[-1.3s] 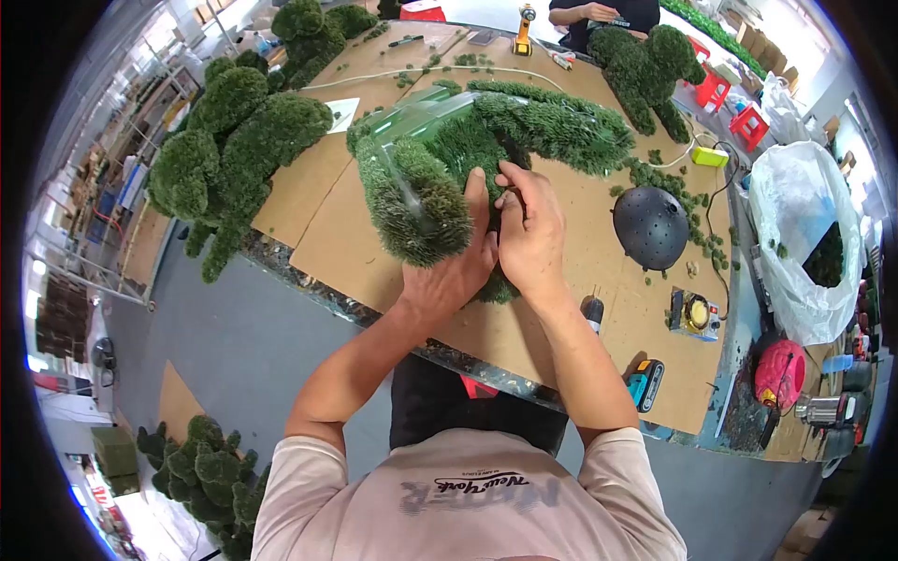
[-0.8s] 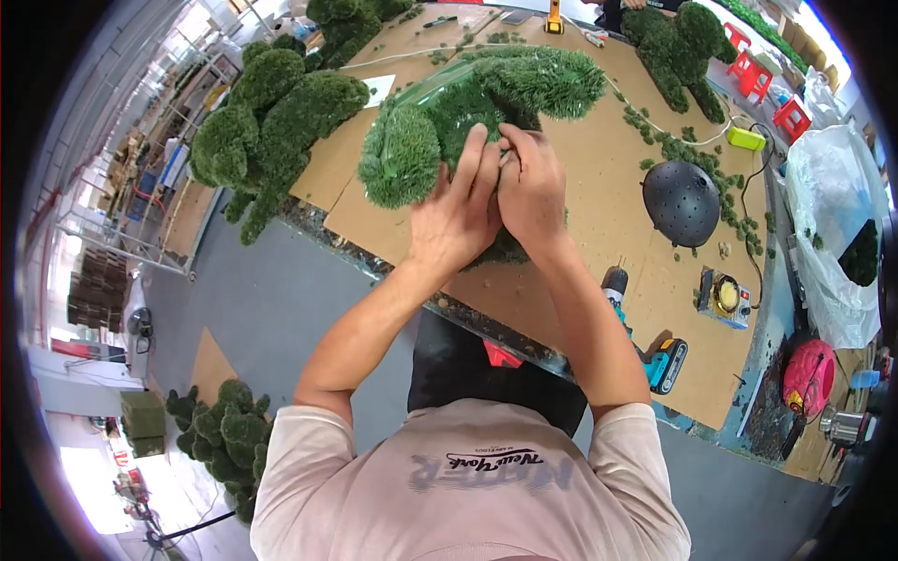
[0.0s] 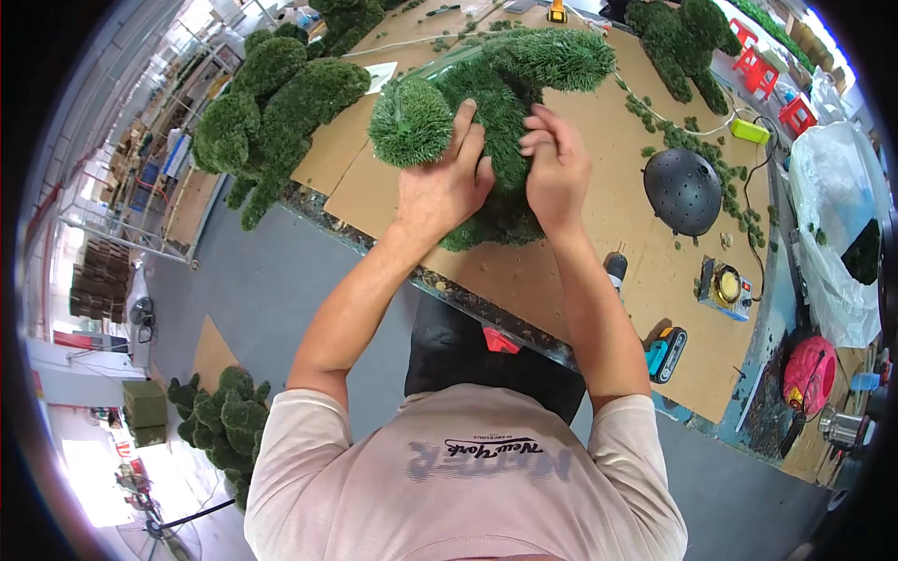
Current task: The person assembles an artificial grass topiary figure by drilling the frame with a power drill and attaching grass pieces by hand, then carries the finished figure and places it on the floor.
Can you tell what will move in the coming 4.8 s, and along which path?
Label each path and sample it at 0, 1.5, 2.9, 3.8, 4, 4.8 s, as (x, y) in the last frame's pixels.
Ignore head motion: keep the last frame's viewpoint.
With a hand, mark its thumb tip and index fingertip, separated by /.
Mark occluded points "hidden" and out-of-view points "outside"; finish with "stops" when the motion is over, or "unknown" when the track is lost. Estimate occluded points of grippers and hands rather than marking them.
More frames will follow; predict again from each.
green artificial grass topiary figure: (487, 101) (501, 140) (493, 134) (487, 126) (488, 125) (497, 126)
left hand: (482, 162)/(477, 132) (455, 166)/(477, 114) (504, 221)/(506, 199) (500, 215)/(510, 197) (496, 212)/(509, 191) (495, 213)/(501, 197)
right hand: (539, 142)/(536, 112) (566, 184)/(574, 157) (527, 197)/(561, 174) stops

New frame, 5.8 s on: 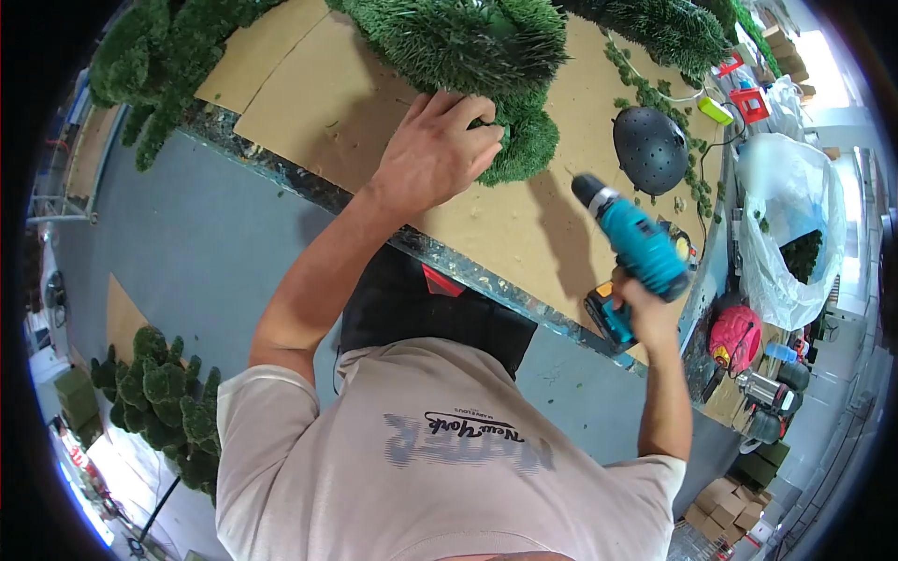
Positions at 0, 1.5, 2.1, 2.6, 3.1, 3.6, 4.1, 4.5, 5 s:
green artificial grass topiary figure: (498, 53) (497, 48) (500, 39) (501, 46) (517, 46) (512, 40) (511, 42) (534, 45) (533, 62)
teal cordless power drill: (640, 250) (621, 151) (595, 138) (680, 250) (565, 269) stops
small green grass tuft: hidden hidden hidden hidden hidden hidden hidden (620, 146) (643, 219)
left hand: (490, 150)/(496, 137) (493, 151)/(494, 140) (498, 153)/(500, 139) (494, 148)/(497, 133) (506, 145)/(512, 122) (509, 143)/(510, 115) (498, 146)/(508, 115) (536, 162)/(553, 135) (646, 188)/(655, 173)
right hand: (619, 283)/(616, 261) (620, 208)/(616, 199) (600, 193)/(620, 203) (666, 293)/(672, 259) (604, 280)/(618, 250) (709, 149)/(707, 148) (618, 89)/(623, 84) (628, 131)/(620, 129) (662, 205)/(651, 188)

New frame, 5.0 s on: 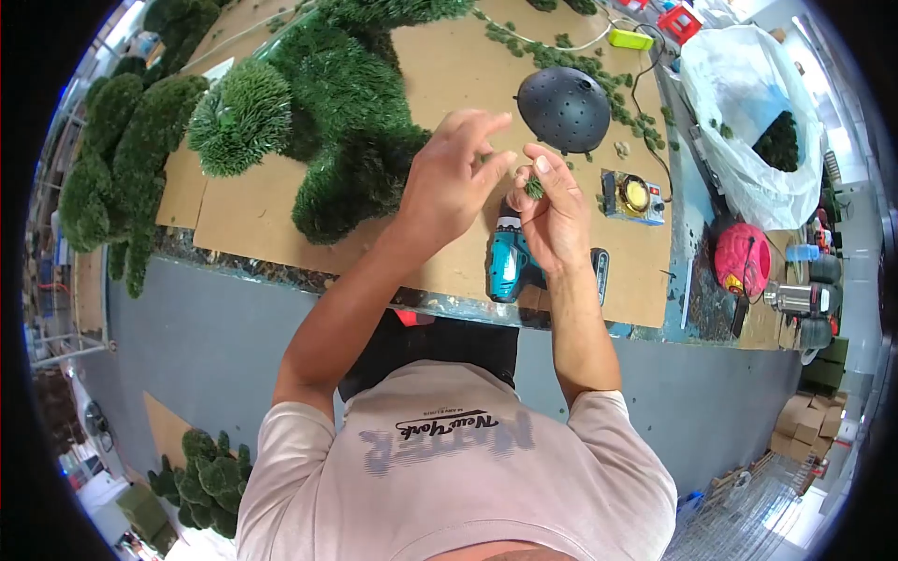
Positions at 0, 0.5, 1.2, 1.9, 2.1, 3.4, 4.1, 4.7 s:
green artificial grass topiary figure: (344, 105) (344, 105) (344, 105) (339, 99) (342, 96) (347, 97) (334, 104) (317, 113)
small green grass tuft: (533, 187) (513, 231) (477, 244) (529, 226) (560, 219) (643, 204) (568, 149) (376, 154)
left hand: (506, 156)/(508, 136) (502, 242)/(503, 228) (467, 256)/(462, 246) (378, 195)/(373, 169) (381, 191)/(374, 161) (370, 174)/(374, 153) (369, 185)/(364, 160) (367, 190)/(358, 167)
right hand: (545, 163)/(530, 150) (519, 200)/(515, 203) (480, 256)/(473, 237) (532, 237)/(530, 223) (563, 229)/(561, 219) (646, 204)/(643, 208) (577, 157)/(571, 150) (383, 153)/(383, 153)

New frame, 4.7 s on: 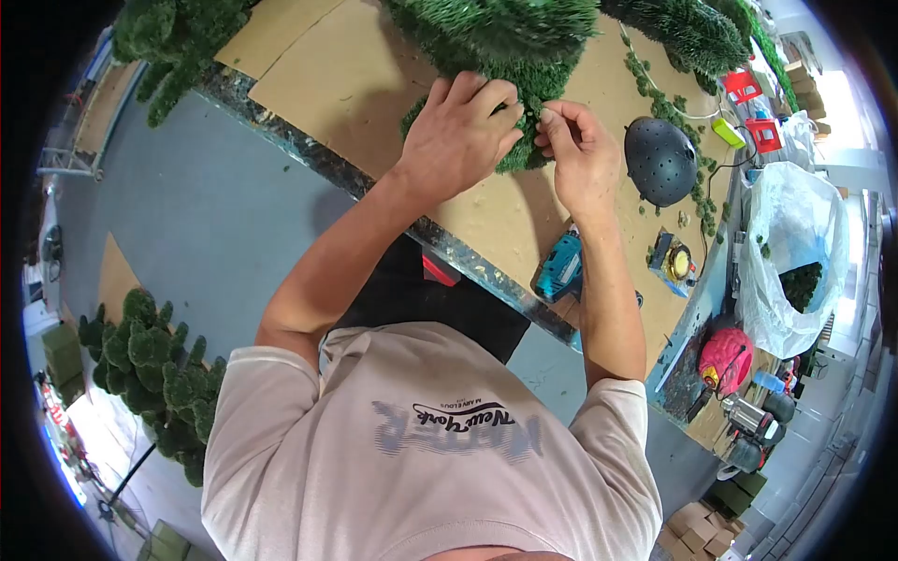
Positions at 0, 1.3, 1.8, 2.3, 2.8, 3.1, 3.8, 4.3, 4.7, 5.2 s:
green artificial grass topiary figure: (512, 39) (512, 34) (527, 37) (532, 39) (543, 46) (549, 43) (558, 40) (557, 56) (559, 52) (555, 46)
left hand: (509, 137)/(515, 113) (515, 140)/(527, 114) (508, 141)/(524, 120) (513, 139)/(523, 124) (519, 147)/(536, 119) (518, 144)/(539, 107) (537, 153)/(548, 124) (537, 142)/(548, 125) stops
right hand: (549, 116)/(543, 114) (537, 127)/(540, 118) (546, 123)/(551, 121) (537, 120)/(552, 114) (582, 113)/(587, 108) (584, 167)/(588, 162) (583, 206)/(593, 197) (591, 243)/(603, 236) (585, 246)/(597, 239) (582, 247)/(593, 239)

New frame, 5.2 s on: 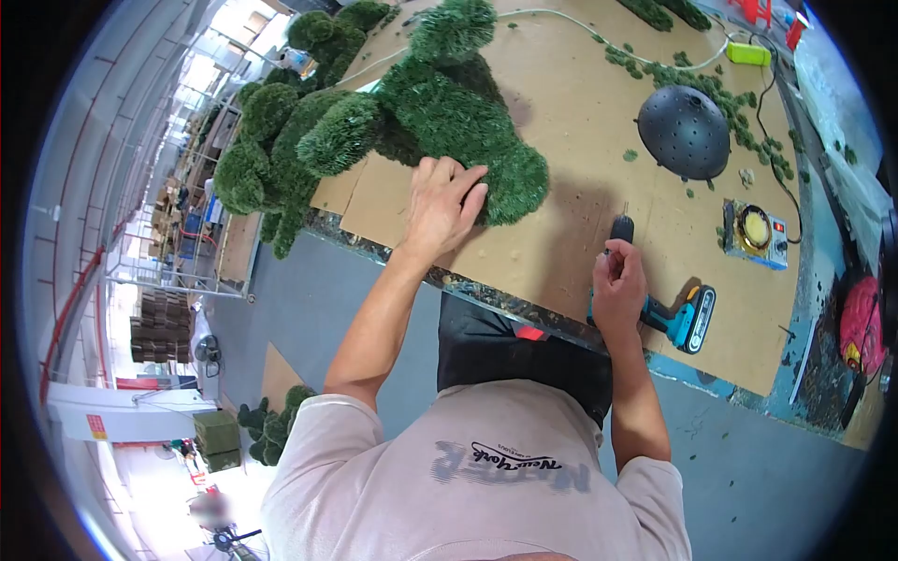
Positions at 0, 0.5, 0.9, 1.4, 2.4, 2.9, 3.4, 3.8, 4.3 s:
green artificial grass topiary figure: (446, 115) (433, 113) (432, 114) (421, 119) (374, 149) (375, 156) (399, 182) (396, 171) (318, 205)
teal cordless power drill: (629, 297) (629, 297) (629, 297) (629, 297) (629, 297) (629, 297) (629, 297) (629, 297) (622, 278)
left hand: (481, 188)/(482, 170) (477, 194)/(477, 175) (480, 198)/(475, 178) (476, 199)/(468, 178) (460, 213)/(453, 192) (455, 220)/(447, 192) (305, 246)/(299, 220) (364, 266)/(335, 239) (308, 190)/(299, 151)
right hand: (602, 259)/(610, 246) (601, 261)/(606, 248) (599, 258)/(604, 247) (596, 255)/(602, 245) (352, 66)/(376, 66) (347, 68)/(379, 68) (510, 176)/(532, 164) (508, 161)/(525, 149) (586, 244)/(612, 206)

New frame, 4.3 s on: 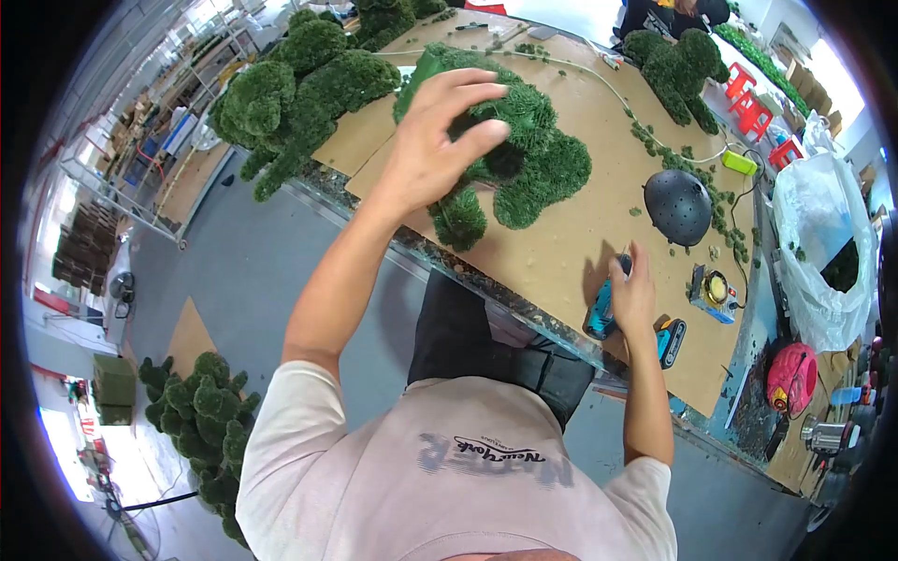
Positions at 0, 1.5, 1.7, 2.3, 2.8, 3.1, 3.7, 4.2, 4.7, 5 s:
green artificial grass topiary figure: (484, 140) (482, 115) (478, 115) (468, 111) (470, 107) (473, 113) (468, 116) (460, 113) (472, 112) (471, 109)
teal cordless power drill: (615, 303) (648, 242) (641, 229) (635, 220) (666, 243) (651, 231) (637, 225) (628, 218) (617, 206) (593, 185)
left hand: (492, 123)/(489, 85) (535, 147)/(555, 115) (535, 147)/(554, 114) (534, 149)/(552, 111) (530, 158)/(562, 100) (530, 141)/(549, 104) (527, 140)/(545, 106) (523, 139)/(543, 103) stops
right hand: (614, 264)/(636, 242) (621, 287)/(618, 272) (619, 278)/(617, 261) (619, 273)/(625, 243) (629, 287)/(629, 267) (624, 285)/(620, 269) (623, 270)/(617, 246) (615, 268)/(620, 229) (610, 268)/(615, 218) (595, 235)/(597, 193)

